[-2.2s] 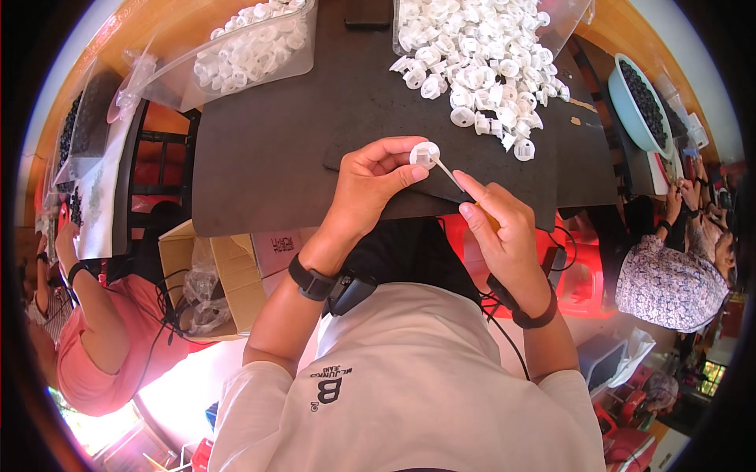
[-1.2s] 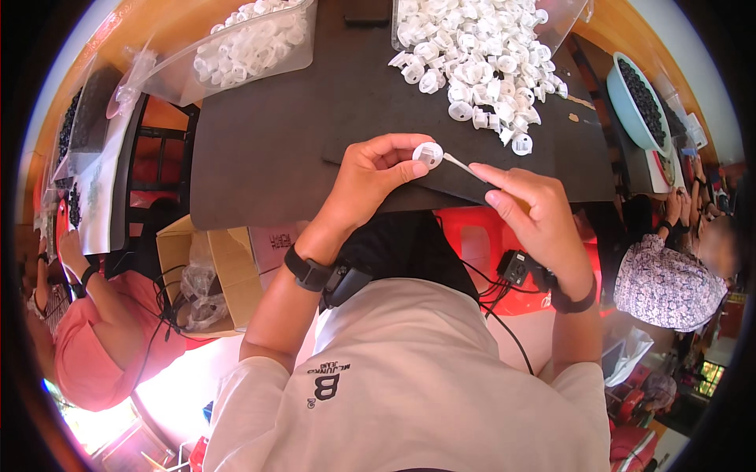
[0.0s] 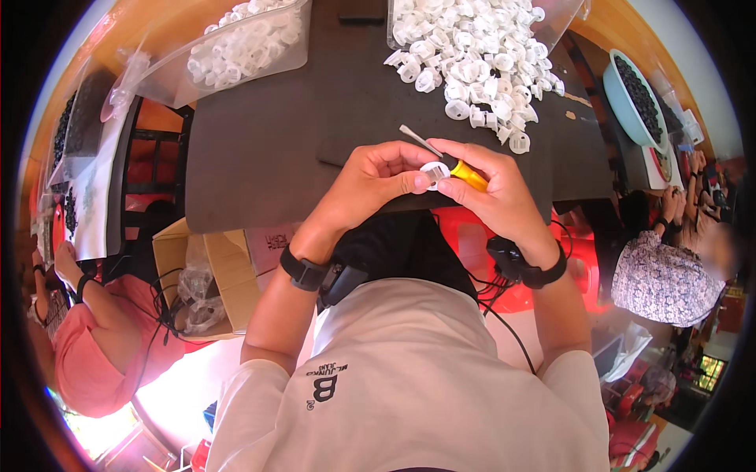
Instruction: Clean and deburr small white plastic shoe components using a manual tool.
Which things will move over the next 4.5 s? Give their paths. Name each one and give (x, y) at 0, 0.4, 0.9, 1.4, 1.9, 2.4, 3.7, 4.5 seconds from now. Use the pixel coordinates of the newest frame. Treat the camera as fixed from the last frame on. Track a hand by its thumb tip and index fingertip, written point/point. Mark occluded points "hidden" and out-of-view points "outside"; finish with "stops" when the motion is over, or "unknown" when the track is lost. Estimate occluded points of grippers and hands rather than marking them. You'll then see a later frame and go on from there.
yellow-handled deburring tool: (449, 160) (448, 146) (467, 194) (463, 193) (463, 193) (465, 189) (462, 193) (469, 193)
small white plastic shoe component: (435, 175) (421, 150) (427, 154) (426, 156) (429, 163) (424, 154) (426, 159) (413, 148)
left hand: (429, 178)/(436, 156) (421, 164)/(424, 134) (421, 171)/(425, 139) (419, 171)/(426, 141) (420, 176)/(429, 148) (418, 169)/(423, 140) (418, 171)/(427, 151) (411, 160)/(412, 134)
right hand: (451, 182)/(442, 139) (443, 164)/(439, 134) (470, 212)/(459, 175) (466, 210)/(455, 175) (463, 203)/(449, 175) (469, 204)/(455, 174) (464, 199)/(450, 171) (467, 209)/(458, 172)

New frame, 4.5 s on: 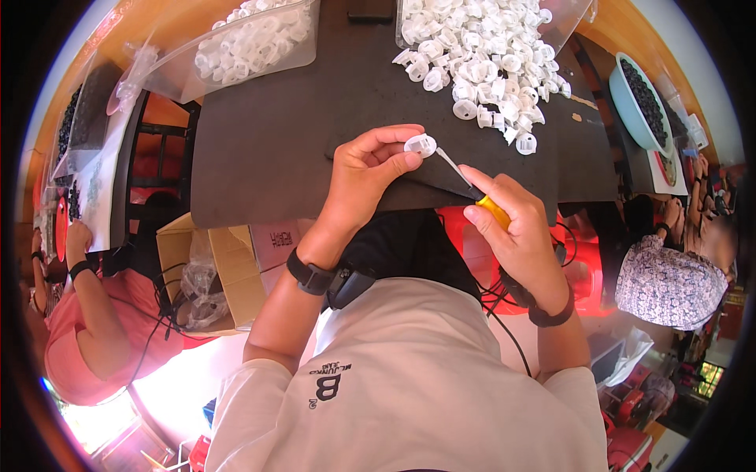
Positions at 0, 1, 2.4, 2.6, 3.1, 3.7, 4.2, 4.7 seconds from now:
yellow-handled deburring tool: (475, 191) (461, 189) (468, 181) (460, 183) (460, 181) (499, 192) (527, 195) (509, 171)
small white plastic shoe component: (419, 146) (421, 147) (409, 138) (407, 137) (412, 143) outside hidden hidden
left hand: (418, 158)/(418, 132) (418, 162)/(418, 130) (408, 151)/(404, 120) (407, 150)/(405, 121) (410, 156)/(410, 127) outside (447, 104)/(455, 89) (447, 110)/(453, 103)
right hand: (472, 207)/(464, 170) (461, 203)/(455, 168) (465, 193)/(457, 161) (460, 193)/(451, 160) (460, 188)/(448, 159) (500, 200)/(497, 170) (525, 205)/(525, 175) (494, 185)/(504, 147)

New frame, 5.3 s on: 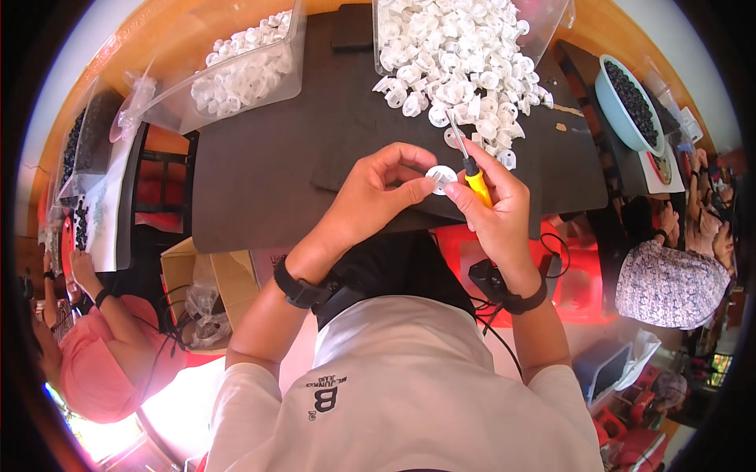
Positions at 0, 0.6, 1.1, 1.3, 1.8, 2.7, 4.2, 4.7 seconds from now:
yellow-handled deburring tool: (470, 165) (458, 184) (455, 212) (454, 212) (454, 210) (483, 197) (466, 214) (464, 213)
small white plastic shoe component: (441, 179) (413, 174) (408, 176) (407, 177) (409, 177) (415, 188) stops
left hand: (433, 185)/(435, 173) (412, 187)/(416, 163) (405, 186)/(410, 162) (404, 185)/(409, 164) (402, 187)/(409, 164) (413, 198)/(420, 181) stops
right hand: (450, 188)/(461, 142) (452, 199)/(448, 167) (453, 222)/(445, 189) (452, 222)/(443, 190) (452, 221)/(443, 189) (485, 215)/(468, 191) (471, 218)/(451, 196) (472, 219)/(453, 194)

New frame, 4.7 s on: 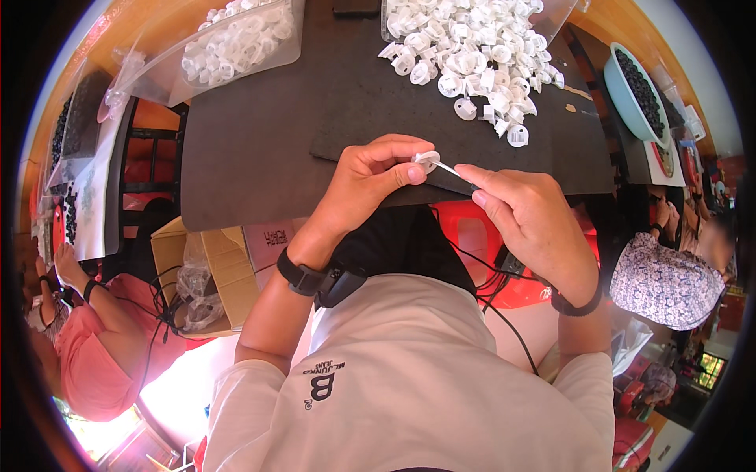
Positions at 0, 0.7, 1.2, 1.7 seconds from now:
yellow-handled deburring tool: (476, 188) (470, 190) (441, 138) (473, 188)
left hand: (420, 171)/(430, 154) (420, 174)/(431, 156) (420, 173)/(431, 148) (414, 166)/(422, 139)
right hand: (485, 194)/(465, 167) (478, 195)/(459, 167) (432, 166)/(423, 125) (477, 202)/(462, 173)

